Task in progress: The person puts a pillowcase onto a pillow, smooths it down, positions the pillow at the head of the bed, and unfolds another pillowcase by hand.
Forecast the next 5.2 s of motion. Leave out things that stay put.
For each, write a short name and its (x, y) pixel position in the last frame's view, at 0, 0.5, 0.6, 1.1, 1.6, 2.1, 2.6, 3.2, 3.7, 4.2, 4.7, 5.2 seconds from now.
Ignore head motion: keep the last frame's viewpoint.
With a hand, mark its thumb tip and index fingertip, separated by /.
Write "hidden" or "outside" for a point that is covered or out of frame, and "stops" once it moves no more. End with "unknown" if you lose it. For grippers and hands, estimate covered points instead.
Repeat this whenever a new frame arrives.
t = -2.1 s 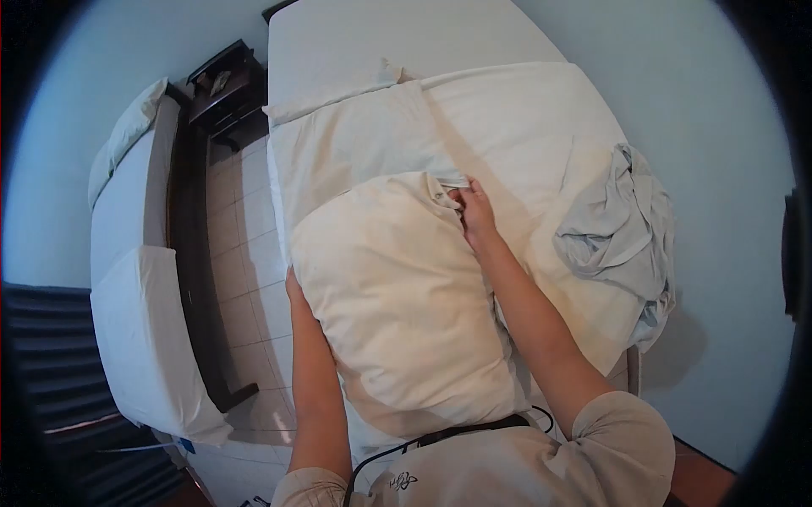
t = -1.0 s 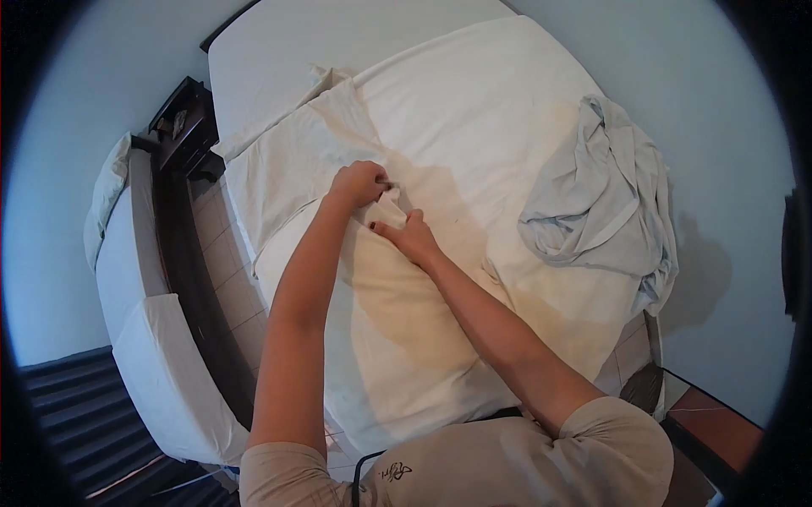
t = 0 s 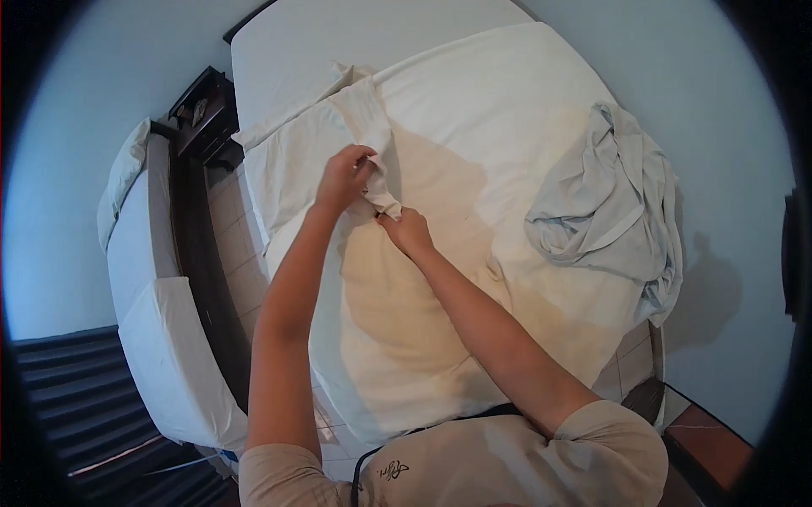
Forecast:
cream pillow: (393, 307) (393, 308) (399, 309) (389, 300) (357, 310) (341, 308) (336, 313) (340, 309) (310, 328) (336, 314) (338, 312) (375, 294)
off-white pillowcase: (311, 142) (315, 143) (314, 144) (324, 146) (300, 161) (282, 173) (265, 187) (274, 176) (257, 193) (246, 204) (266, 186) (292, 162)
left hand: (371, 167)/(373, 157) (401, 188)/(398, 181) (412, 189)/(412, 179) (313, 201)/(308, 193) (268, 214)/(268, 208) (253, 235)/(258, 233) (260, 255)/(262, 253) (272, 259)/(274, 262) (266, 265)/(263, 262) (252, 262)/(248, 257) (270, 279)/(256, 265) (369, 167)/(367, 162)
right hand: (381, 217)/(393, 219) (400, 219)/(407, 218) (399, 222)/(404, 218) (417, 211)/(421, 208) (296, 313)/(284, 276) (316, 299)/(300, 271) (319, 295)/(305, 271) (292, 259)/(286, 247) (281, 268)/(264, 263) (283, 280)/(277, 274) (299, 249)/(289, 239) (381, 242)/(411, 206)

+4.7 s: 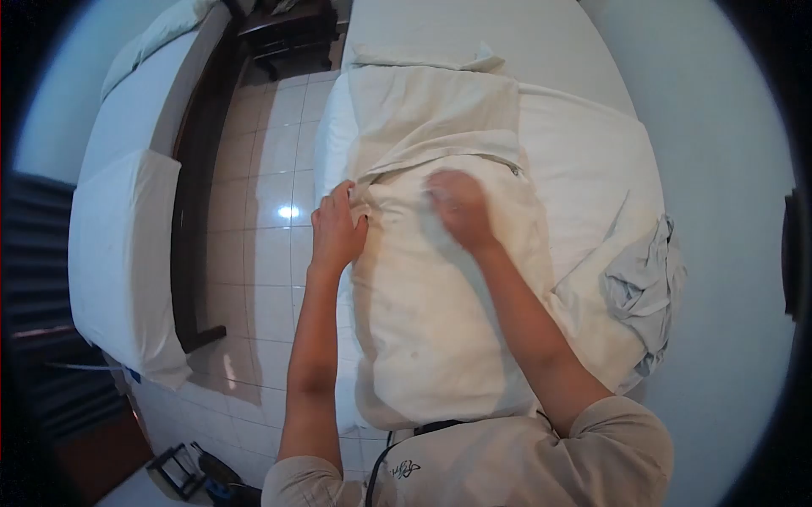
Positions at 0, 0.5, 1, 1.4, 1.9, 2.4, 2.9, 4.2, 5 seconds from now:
cream pillow: (441, 286) (474, 282) (468, 284) (480, 304) (479, 325) (474, 313) (492, 309) (457, 321) (463, 303)
off-white pillowcase: (431, 114) (448, 109) (510, 118) (531, 112) (530, 133) (534, 155) (473, 140) (442, 151) (471, 184)
left hand: (364, 214)/(358, 189) (517, 163)/(512, 157) (547, 205)/(543, 206) (537, 185)/(536, 179) (525, 222)/(529, 212) (548, 266)/(561, 258) (395, 167)/(392, 153) (370, 248)/(369, 241) (348, 271)/(345, 252)
right hand: (437, 200)/(438, 185) (511, 237)/(534, 218) (478, 235)/(483, 223) (487, 234)/(500, 215) (504, 235)/(502, 229) (513, 252)/(519, 245) (431, 278)/(456, 222) (504, 265)/(507, 258) (559, 271)/(558, 264)

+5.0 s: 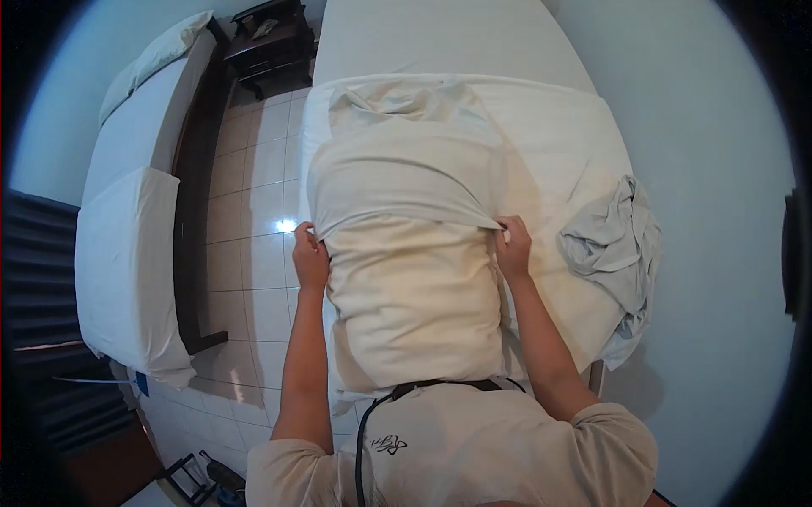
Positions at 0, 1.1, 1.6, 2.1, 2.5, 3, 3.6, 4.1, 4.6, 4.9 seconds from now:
cream pillow: (411, 260) (407, 260) (414, 257) (425, 266) (425, 274) (435, 292) (433, 274) (467, 289) (470, 353) (479, 368)
off-white pillowcase: (406, 158) (409, 139) (421, 168) (435, 175) (435, 165) (442, 202) (440, 177) (462, 199) (489, 226) (487, 235)
left hand: (315, 242)/(312, 226) (335, 219)/(335, 208) (328, 224)/(330, 213) (335, 238)/(338, 226) (312, 241)/(312, 245) (311, 277)/(312, 276) (349, 250)/(353, 245) (327, 148)/(341, 161) (342, 249)/(350, 251) (333, 261)/(325, 255)
right hand: (500, 226)/(498, 219) (475, 215)/(466, 212) (503, 229)/(495, 224) (516, 243)/(508, 238) (531, 244)/(526, 235) (552, 263)/(550, 261) (512, 256)/(514, 246) (604, 182)/(592, 182) (566, 251)/(560, 247) (585, 255)/(583, 245)

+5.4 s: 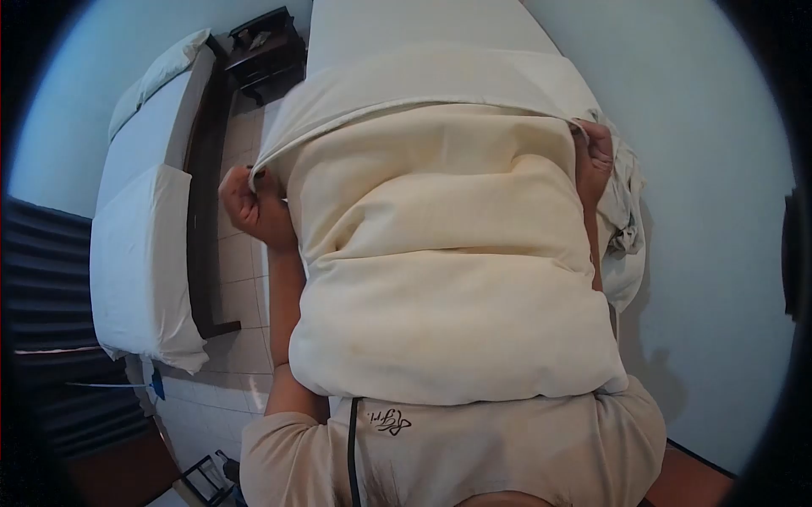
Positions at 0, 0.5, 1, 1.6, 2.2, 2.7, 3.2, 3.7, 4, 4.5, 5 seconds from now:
cream pillow: (441, 241) (429, 210) (422, 163) (424, 157) (429, 149) (423, 149) (435, 152) (428, 143) (423, 150) (435, 130) (414, 175)
off-white pillowcase: (425, 82) (410, 73) (407, 80) (403, 75) (402, 68) (426, 64) (436, 65) (424, 81) (412, 81) (388, 68) (392, 96)
left hand: (262, 167)/(250, 167) (308, 97)/(303, 99) (333, 148)/(336, 155) (354, 144)/(352, 149) (454, 92)/(452, 93) (451, 102)/(453, 99) (409, 107)/(412, 95) (360, 117)/(361, 116) (355, 124)/(357, 124) (400, 96)/(403, 104) (365, 155)/(361, 150)
right hand: (572, 128)/(573, 121) (513, 82)/(516, 83) (497, 112)/(497, 114) (486, 194)/(494, 185) (445, 184)/(446, 170) (442, 140)/(455, 133) (484, 154)/(488, 147) (368, 183)/(365, 156) (374, 166)/(377, 164) (436, 83)/(445, 89) (450, 159)/(484, 140)

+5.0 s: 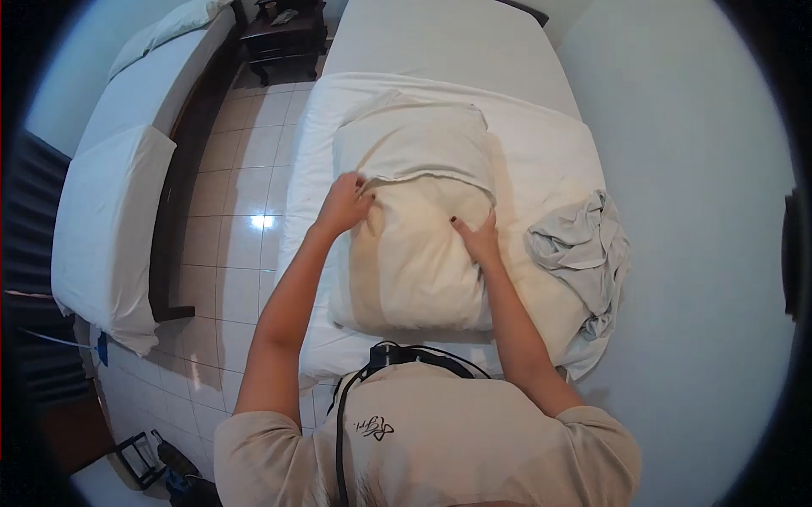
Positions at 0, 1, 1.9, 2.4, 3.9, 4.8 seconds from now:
cream pillow: (416, 231) (431, 240) (422, 237) (410, 232) (409, 156) (409, 189)
off-white pillowcase: (416, 139) (424, 149) (426, 158) (417, 151) (403, 326) (409, 365)
left hand: (371, 197)/(367, 190) (495, 206)/(496, 191) (339, 213)/(334, 186) (332, 207)/(338, 205) (220, 208)/(224, 157) (211, 226)/(208, 189)
right hand: (457, 221)/(495, 208) (474, 243)/(474, 251) (487, 235)/(494, 219) (480, 226)/(469, 223) (628, 163)/(608, 158) (637, 230)/(618, 230)

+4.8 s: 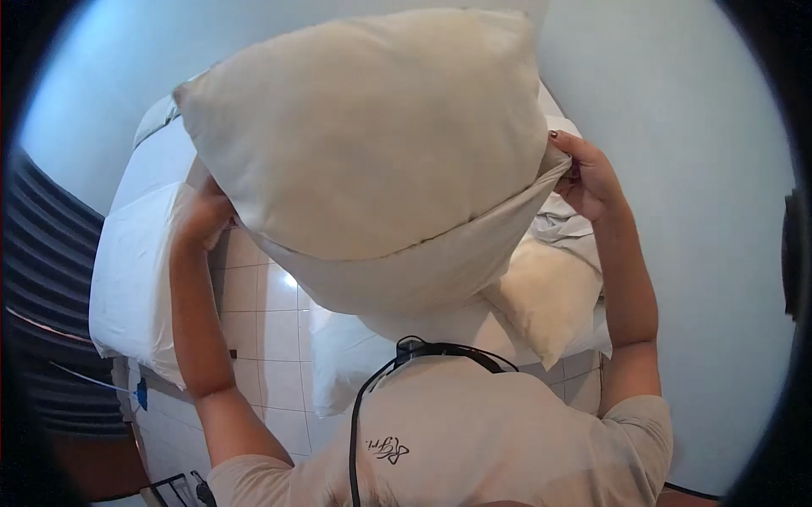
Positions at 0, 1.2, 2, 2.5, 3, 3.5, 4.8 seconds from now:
cream pillow: (374, 146) (384, 212) (388, 209) (396, 254) (394, 232) (386, 176) (395, 126)
off-white pillowcase: (400, 276) (405, 312) hidden hidden hidden (414, 261) (404, 211)
left hand: (260, 195)/(257, 177) (269, 238)/(261, 216) (255, 222)/(259, 205) (298, 221)/(304, 216) (274, 215)/(271, 220) (261, 159)/(260, 158) (260, 123)/(266, 138)
right hand: (554, 139)/(541, 146) (555, 182)/(546, 183) (551, 200)/(543, 183) (531, 215)/(519, 193) (539, 187)/(528, 169) (541, 115)/(527, 105) (529, 103)/(518, 107)

